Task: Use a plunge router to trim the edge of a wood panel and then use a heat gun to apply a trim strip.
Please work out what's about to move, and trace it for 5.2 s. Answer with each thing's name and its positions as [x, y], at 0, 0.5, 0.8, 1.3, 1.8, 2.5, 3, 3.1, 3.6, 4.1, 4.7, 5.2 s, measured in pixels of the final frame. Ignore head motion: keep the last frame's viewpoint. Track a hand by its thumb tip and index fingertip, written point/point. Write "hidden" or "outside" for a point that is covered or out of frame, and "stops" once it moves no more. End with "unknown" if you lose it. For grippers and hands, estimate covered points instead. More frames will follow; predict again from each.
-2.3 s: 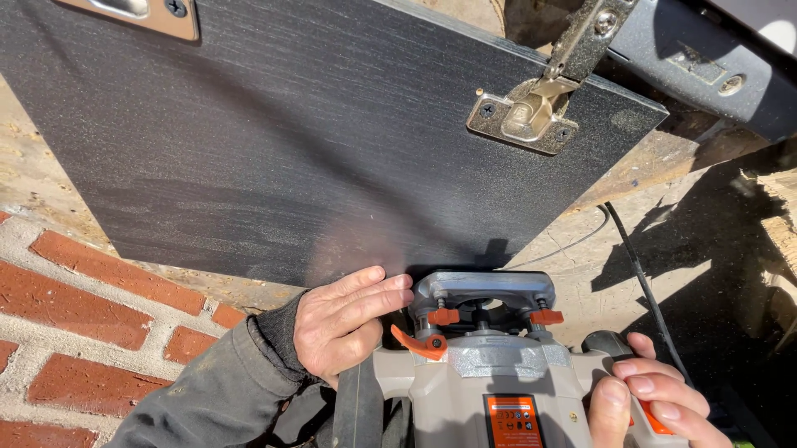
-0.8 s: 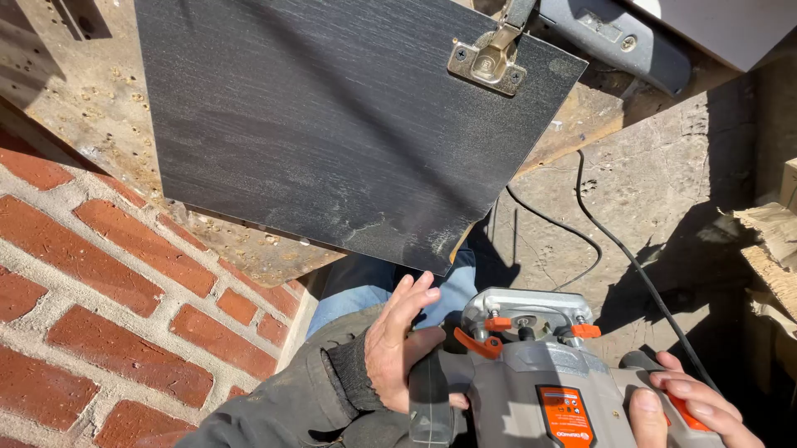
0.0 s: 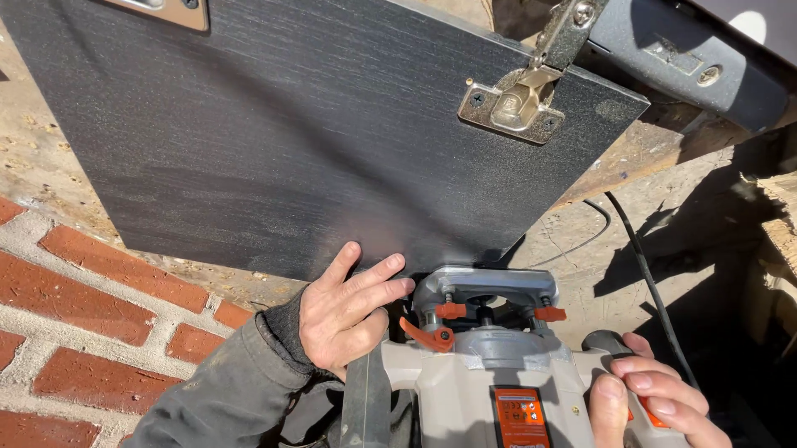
gray plunge router: [498, 373] [497, 367] [498, 366] [494, 365] [494, 362] [586, 402] [674, 341] [661, 336] [591, 334] [611, 323] [627, 324] [604, 345]
left hand: [386, 370]/[371, 318] [377, 303]/[366, 314] [375, 303]/[366, 312] [378, 314]/[364, 312] [374, 345]/[363, 310] [419, 394]/[421, 342] [382, 352]/[374, 347] [395, 360]/[388, 352] [478, 338]/[388, 276] outside/[461, 422] [320, 210]/[187, 149] outside/[498, 417]
right hand: [610, 372]/[646, 398] [607, 371]/[653, 395] [609, 370]/[651, 395] [604, 365]/[648, 393] [603, 363]/[650, 383] [756, 412]/[742, 390] outside outside/[770, 384] [751, 322]/[717, 310] [748, 312]/[716, 300] [574, 368]/[563, 356] unknown

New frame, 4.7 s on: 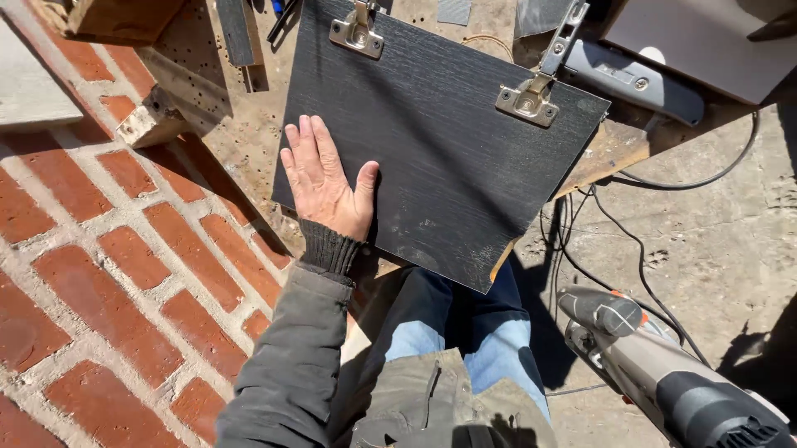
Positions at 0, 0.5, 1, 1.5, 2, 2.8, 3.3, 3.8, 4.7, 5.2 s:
gray plunge router: [654, 367] [628, 378] [598, 391] [562, 407] [482, 345] [492, 325] [490, 324] stops
black wood panel with hinges: [430, 143] [430, 143] [351, 155] [372, 162] stops
left hand: [381, 169]/[319, 125] [494, 391]/[501, 355] [409, 280]/[426, 272] [447, 383]/[424, 296] [416, 353]/[403, 275] [435, 315]/[405, 274] [432, 301]/[401, 274] [412, 281]/[398, 275] [402, 275]/[391, 278] [425, 310]/[394, 276]

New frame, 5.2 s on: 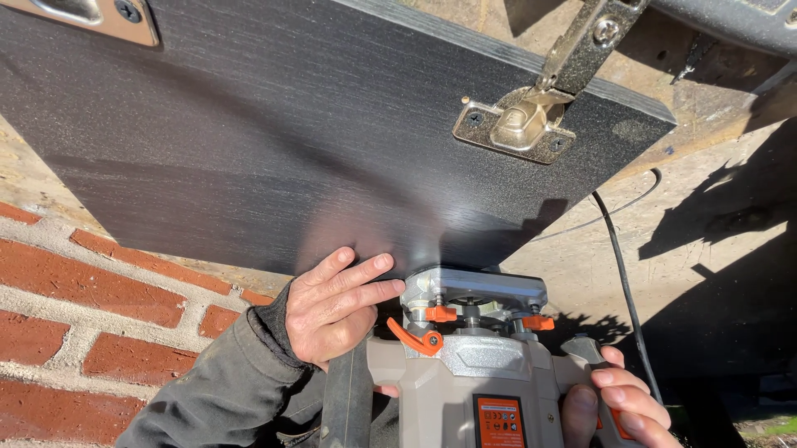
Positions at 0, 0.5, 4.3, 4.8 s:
black wood panel with hinges: [309, 139] [309, 139] [309, 139] [269, 210]
left hand: [398, 375]/[356, 321] [395, 377]/[354, 319] [265, 344]/[210, 333] [313, 329]/[340, 303]

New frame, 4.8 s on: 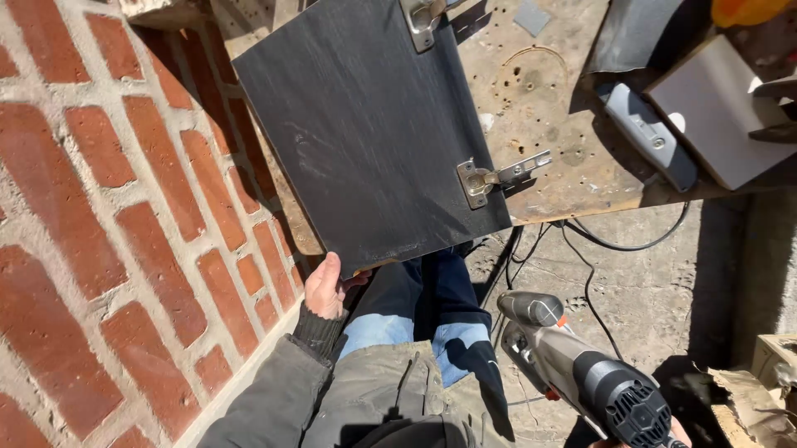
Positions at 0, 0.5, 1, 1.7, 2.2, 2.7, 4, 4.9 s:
black wood panel with hinges: [371, 134] [353, 104] stops
left hand: [331, 254]/[354, 251] [375, 289]/[379, 287] [359, 289]/[358, 283] [354, 270]/[359, 269] [304, 257]/[294, 282] outside unknown

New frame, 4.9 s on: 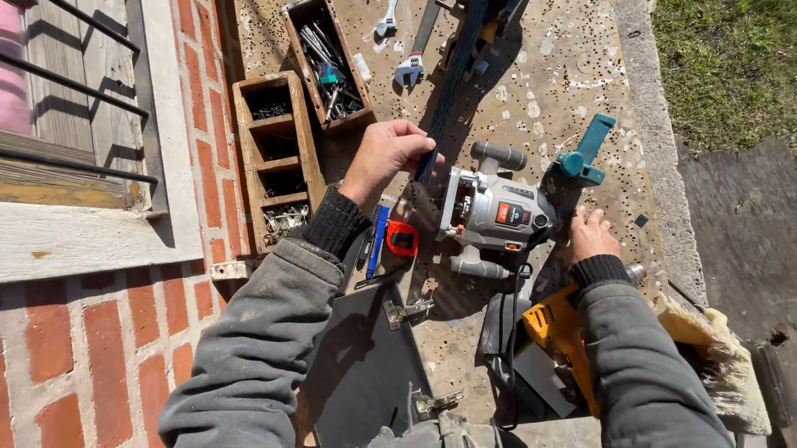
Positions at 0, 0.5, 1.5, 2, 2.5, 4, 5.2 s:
long black trim strips: [451, 93] [446, 131] [435, 144] [423, 173] hidden hidden hidden
short black trim strip: hidden hidden hidden hidden [389, 273] outside outside
left hand: [431, 142]/[432, 145] [427, 175]/[428, 177] [421, 161]/[428, 164] [418, 164]/[426, 162] [379, 273]/[377, 264] outside outside
right hand: [564, 254]/[584, 209] [456, 146]/[453, 141] [432, 155]/[432, 151] [440, 155]/[440, 158] unknown

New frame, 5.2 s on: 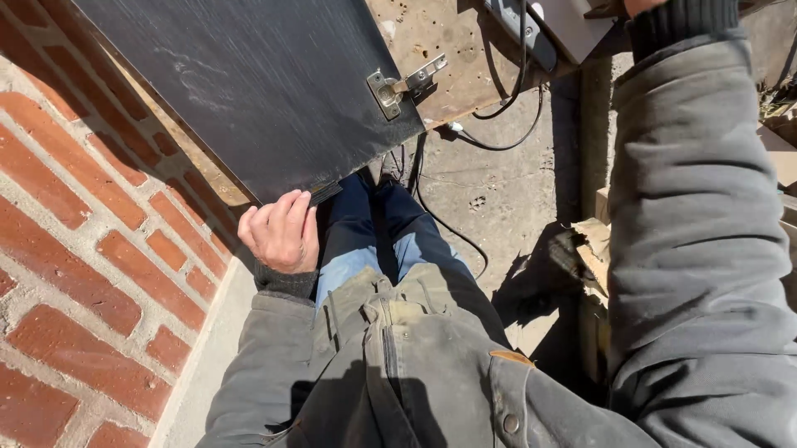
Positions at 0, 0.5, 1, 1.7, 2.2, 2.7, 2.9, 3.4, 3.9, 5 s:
orange heat gun: hidden hidden [716, 243] [516, 89] [428, 21] outside outside hidden hidden hidden
short black trim strip: [321, 194] [287, 164] [260, 115] [258, 125] [258, 125] [258, 125] [258, 125] hidden hidden hidden
black power plug with cord: hidden hidden hidden hidden hidden hidden [615, 46] [615, 46] [488, 118] [493, 127]
extension cord with white socket: [456, 128] [456, 128] [456, 128] [456, 128] [456, 128] [456, 128] [456, 128] [456, 128] [428, 154] [451, 150]
left hand: [310, 199]/[304, 186] [293, 184]/[277, 172] [281, 149]/[256, 125] [281, 169]/[236, 153] [366, 240]/[344, 226] [447, 226]/[449, 207] [457, 193]/[457, 177] [438, 150]/[432, 142] [442, 120]/[435, 116] [462, 138]/[455, 142]

